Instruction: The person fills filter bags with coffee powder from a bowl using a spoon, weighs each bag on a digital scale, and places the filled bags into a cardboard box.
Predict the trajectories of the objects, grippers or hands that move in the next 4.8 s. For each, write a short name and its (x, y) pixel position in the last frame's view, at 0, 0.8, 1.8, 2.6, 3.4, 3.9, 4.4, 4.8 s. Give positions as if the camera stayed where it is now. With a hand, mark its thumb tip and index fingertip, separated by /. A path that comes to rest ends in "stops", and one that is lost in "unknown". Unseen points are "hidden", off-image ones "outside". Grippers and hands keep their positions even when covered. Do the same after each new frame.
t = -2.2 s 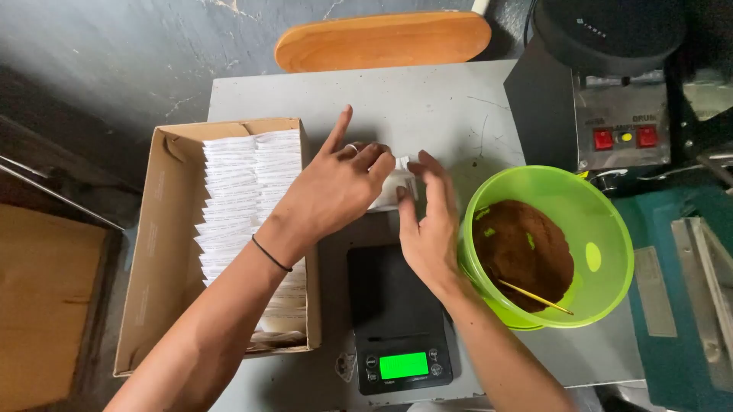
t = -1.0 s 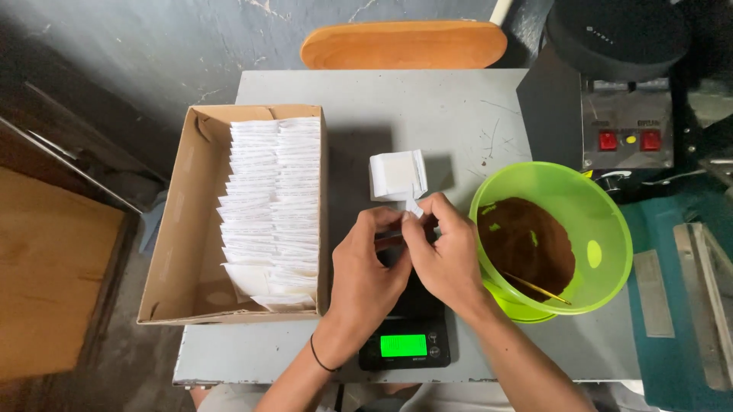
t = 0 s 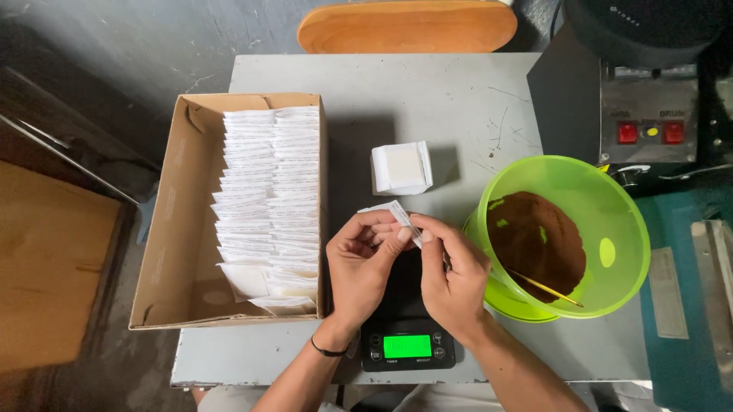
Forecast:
white paper filter bag: (395, 216) (394, 220) (393, 216) (388, 210) (426, 249) (438, 259) (453, 264) (463, 261)
left hand: (408, 229)/(399, 216) (400, 225)/(396, 218) (399, 225)/(397, 229) (391, 230)/(387, 238) (397, 264)/(428, 206) (443, 277)/(455, 228) (464, 285)/(458, 232) (468, 283)/(463, 234)
right hand: (432, 230)/(415, 219) (428, 233)/(412, 221) (412, 233)/(409, 215) (417, 227)/(398, 229) (439, 261)/(442, 275) (460, 265)/(469, 289) (451, 292)/(453, 287) (575, 239)/(574, 218)

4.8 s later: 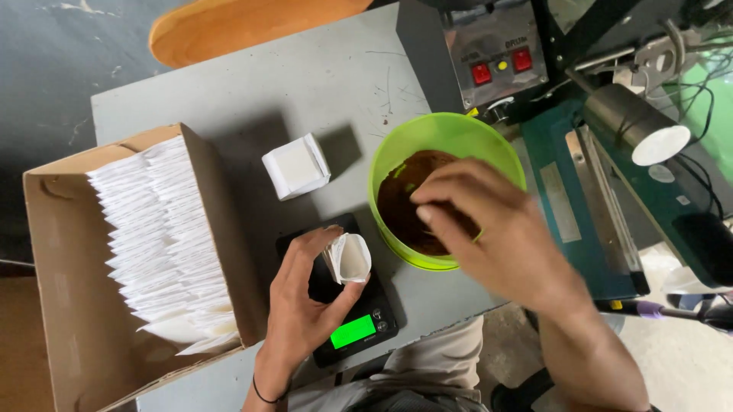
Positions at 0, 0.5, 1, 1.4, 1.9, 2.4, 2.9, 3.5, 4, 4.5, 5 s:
white paper filter bag: (348, 259) (361, 255) (364, 247) (362, 246) (361, 242) (362, 234) (359, 231) stops
small gold spoon: (447, 237) (442, 234) (443, 199) (448, 185) (440, 193) (443, 170) (386, 235) (435, 181) (441, 178) (428, 173) (381, 238)
left hand: (360, 276)/(339, 235) (373, 272)/(353, 231) (376, 266)/(354, 228) (374, 262)/(353, 226) (374, 262)/(356, 221) (380, 255)/(354, 215) (378, 251)/(351, 213) (369, 255)/(343, 213) (378, 257)/(348, 212) (377, 257)/(351, 215) (368, 255)/(350, 219)
right hand: (423, 215)/(418, 196) (479, 232)/(491, 218) (427, 196)/(426, 197) (455, 163)/(448, 162) (452, 168)/(448, 188) (478, 129)/(463, 146) (416, 244)/(389, 238) (452, 162)/(439, 161) (459, 151)/(451, 160) (456, 133)/(442, 141) (411, 251)/(384, 241)

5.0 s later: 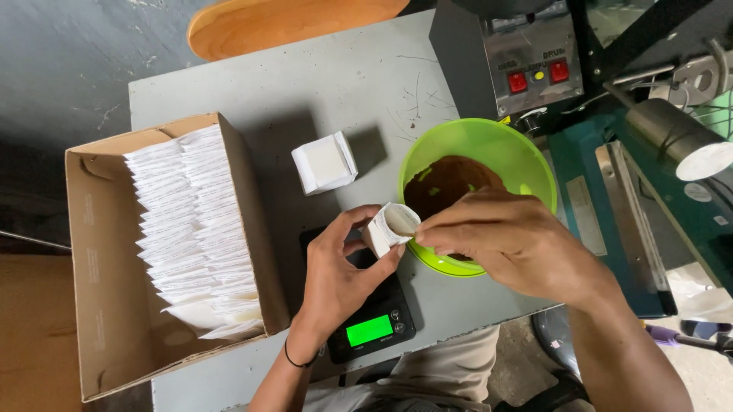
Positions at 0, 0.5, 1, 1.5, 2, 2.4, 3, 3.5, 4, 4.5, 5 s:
white paper filter bag: (391, 229) (387, 232) (377, 232) (357, 247) (357, 258) (355, 260) (348, 264) (355, 259) (360, 252) (381, 236) (378, 239)
small gold spoon: (412, 235) (458, 171) (454, 185) (455, 197) (429, 218) (431, 218) (430, 218) (429, 219) (451, 207) (484, 181) (403, 234)
left hand: (401, 249)/(384, 213) (399, 257)/(378, 213) (385, 253)/(365, 218) (362, 262)/(348, 233) (360, 271)/(349, 241) (363, 282)/(344, 241) (336, 293)/(321, 254) (361, 286)/(333, 224) (353, 274)/(345, 224) (386, 256)/(370, 217) (385, 260)/(366, 220)
right hand: (450, 246)/(423, 235) (480, 158)/(472, 151) (476, 173)/(463, 177) (475, 180)/(465, 182) (445, 210)/(440, 206) (451, 206)/(441, 208) (450, 203)/(439, 208) (449, 205)/(440, 210) (473, 196)/(462, 201) (530, 162)/(519, 159) (426, 237)/(416, 228)

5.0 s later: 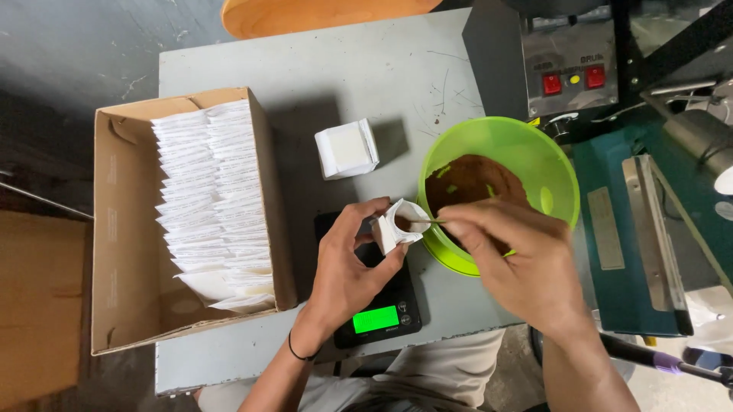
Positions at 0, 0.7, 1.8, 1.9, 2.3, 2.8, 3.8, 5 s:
white paper filter bag: (400, 227) (370, 244) (365, 239) (365, 239) (379, 236) (376, 241) (380, 240) (387, 240)
small gold spoon: (429, 221) (461, 190) (455, 207) (454, 204) (463, 187) (477, 184) (499, 196) (468, 210)
left hand: (404, 248)/(389, 206) (369, 259)/(362, 224) (346, 274)/(333, 236) (360, 269)/(334, 226) (367, 262)/(365, 205) (359, 265)/(363, 232) (395, 254)/(374, 218) (389, 259)/(379, 223)
right hand: (453, 225)/(443, 216) (510, 175)/(499, 173) (473, 195)/(470, 196) (473, 197)/(469, 194) (488, 196)/(483, 187) (507, 192)/(503, 181) (551, 197)/(540, 193) (524, 190)/(512, 185)

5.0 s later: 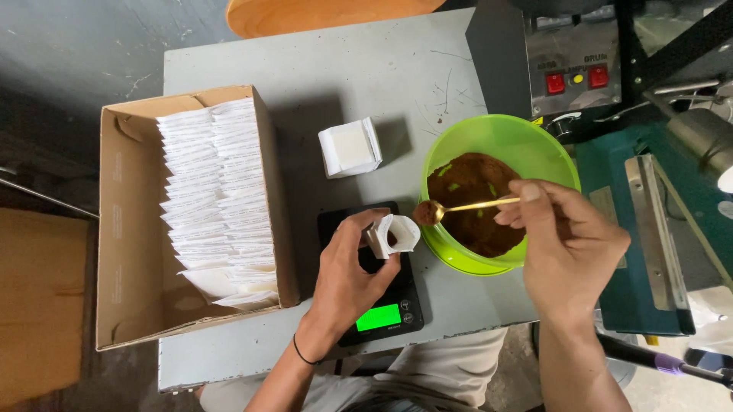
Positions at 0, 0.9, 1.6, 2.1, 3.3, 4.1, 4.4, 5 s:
white paper filter bag: (392, 236) (374, 248) (368, 248) (380, 245) (389, 239) (376, 234) stops
small gold spoon: (473, 206) (458, 207) (453, 210) (469, 201) (414, 248) (456, 212) (478, 187) (464, 214)
left hand: (393, 255)/(383, 219) (382, 267)/(358, 222) (354, 266)/(332, 226) (379, 266)/(365, 213) (385, 256)/(373, 219) (375, 253)/(362, 216) (369, 252)/(358, 215) (349, 263)/(339, 222)
right hand: (529, 187)/(517, 181) (476, 199)/(472, 191) (468, 203)/(466, 197) (489, 206)/(481, 197) (432, 268)/(430, 259) (508, 199)/(501, 190) (502, 187)/(495, 177) (480, 211)/(476, 202)

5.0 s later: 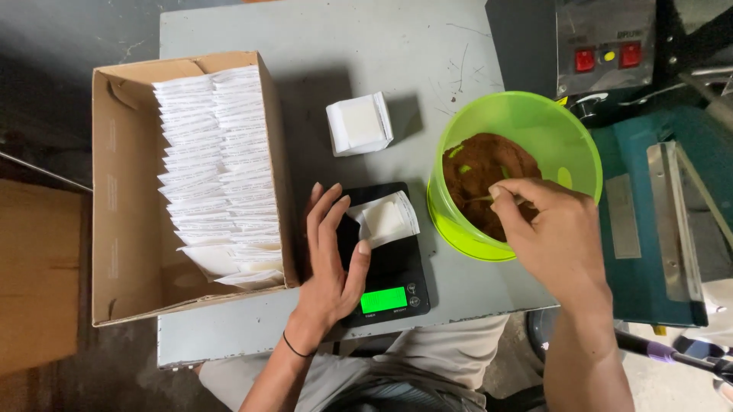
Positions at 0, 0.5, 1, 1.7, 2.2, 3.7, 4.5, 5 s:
white paper filter bag: (384, 220) (384, 220) (384, 220) (397, 212) (410, 218) (394, 220) (399, 225) (380, 219)
small gold spoon: (481, 198) (480, 206) (478, 200) (496, 168) (469, 224) (466, 227) (454, 218) (524, 176)
left hand: (361, 246)/(350, 202) (354, 248)/(349, 208) (390, 243)/(366, 192) (382, 235)/(385, 191) (410, 236)/(392, 204) (394, 238)/(379, 198) (399, 239)/(382, 201) (378, 240)/(363, 204)
right hand: (500, 195)/(494, 186) (498, 205)/(492, 199) (486, 201)/(475, 194) (528, 183)/(512, 169) (513, 242)/(495, 226) (505, 256)/(489, 235) (488, 207)/(474, 210) (552, 178)/(547, 169)

